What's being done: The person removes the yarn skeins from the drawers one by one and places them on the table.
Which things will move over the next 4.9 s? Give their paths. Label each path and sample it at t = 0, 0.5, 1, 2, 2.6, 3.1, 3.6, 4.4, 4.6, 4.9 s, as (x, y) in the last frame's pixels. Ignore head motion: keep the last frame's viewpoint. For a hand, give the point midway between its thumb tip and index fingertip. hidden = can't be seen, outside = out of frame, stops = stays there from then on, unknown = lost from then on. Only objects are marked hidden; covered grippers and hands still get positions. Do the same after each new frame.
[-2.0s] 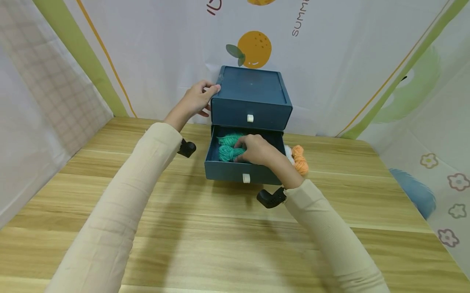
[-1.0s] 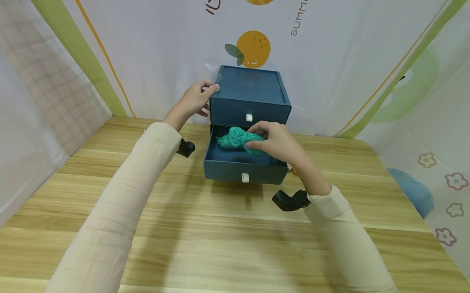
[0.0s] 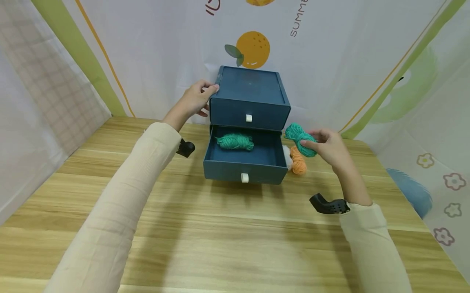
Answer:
teal green yarn skein: (301, 140) (314, 151) (312, 160) (313, 163) stops
teal green yarn skein: (235, 142) (235, 142) (235, 142) (235, 142) (235, 142) (235, 142) (232, 143) (235, 155) (236, 155) (237, 149)
right hand: (300, 137) (313, 150) (314, 161) (311, 158) (288, 134) (243, 140) (227, 145) (230, 154) (230, 153) (231, 149)

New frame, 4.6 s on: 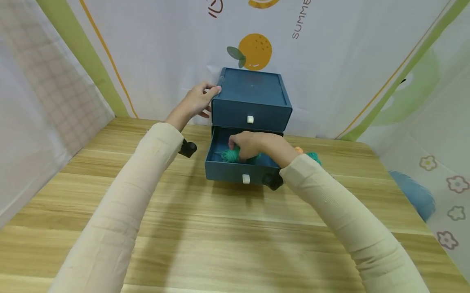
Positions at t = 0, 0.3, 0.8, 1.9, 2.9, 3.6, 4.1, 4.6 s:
teal green yarn skein: (237, 155) (238, 149) (252, 135) (330, 137) (333, 162) (329, 165) stops
right hand: (231, 154) (233, 149) (248, 134) (324, 132) (329, 160) (328, 164) (330, 164) (335, 146)

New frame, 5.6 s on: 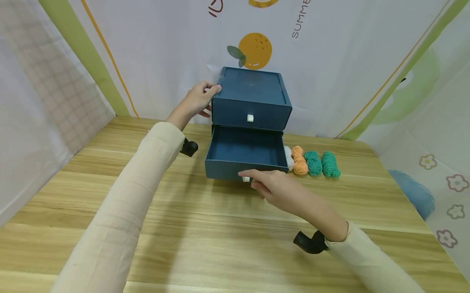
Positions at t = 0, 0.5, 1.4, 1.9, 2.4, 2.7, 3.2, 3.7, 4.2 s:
blue drawer with white knob: (247, 166) (247, 166) (246, 162) (246, 156) (246, 150) (246, 146) (247, 140) stops
right hand: (242, 182) (240, 181) (238, 175) (238, 167) (239, 159) (238, 153) (239, 146) stops

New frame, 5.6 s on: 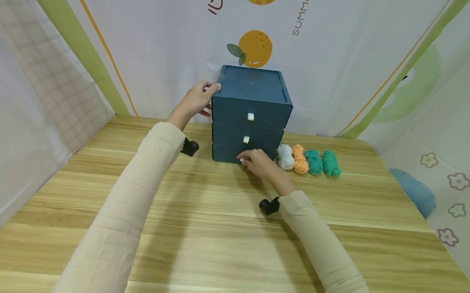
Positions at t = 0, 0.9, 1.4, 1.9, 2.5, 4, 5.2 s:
blue drawer with white knob: (243, 155) (243, 160) (243, 165) (243, 171) (243, 178) (242, 193) (243, 193)
bright coral yarn skein: hidden (241, 150) (241, 152) (239, 155) (239, 160) (238, 172) (235, 170)
dusty pink yarn skein: hidden (260, 152) (261, 154) (261, 158) (262, 161) (264, 168) (264, 168)
right hand: (236, 161) (235, 170) (235, 176) (235, 184) (235, 192) (232, 208) (232, 170)

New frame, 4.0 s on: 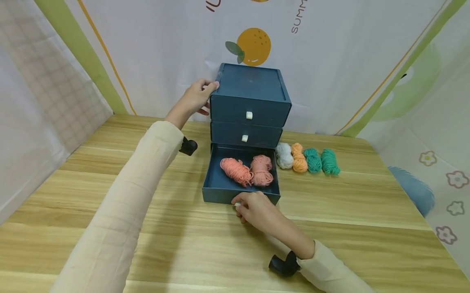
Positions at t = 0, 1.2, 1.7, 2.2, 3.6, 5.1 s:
bright coral yarn skein: (236, 171) (233, 169) (233, 169) (232, 170) (275, 153) (351, 158)
right hand: (230, 207) (230, 169) (230, 173) (230, 172) (274, 151) (348, 157)

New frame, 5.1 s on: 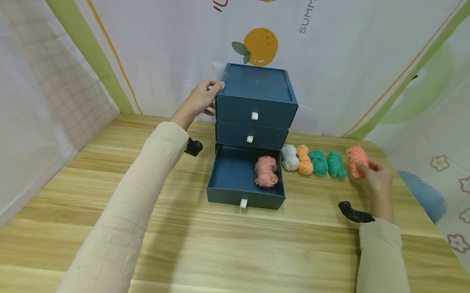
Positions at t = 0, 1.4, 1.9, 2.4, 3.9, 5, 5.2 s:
bright coral yarn skein: (358, 161) (348, 165) stops
dusty pink yarn skein: (267, 172) (267, 172) (267, 172) (267, 172) (262, 170) (276, 159) (292, 155)
right hand: (356, 160) (356, 155) (345, 136) (290, 146) (251, 177) (271, 164) (288, 161)

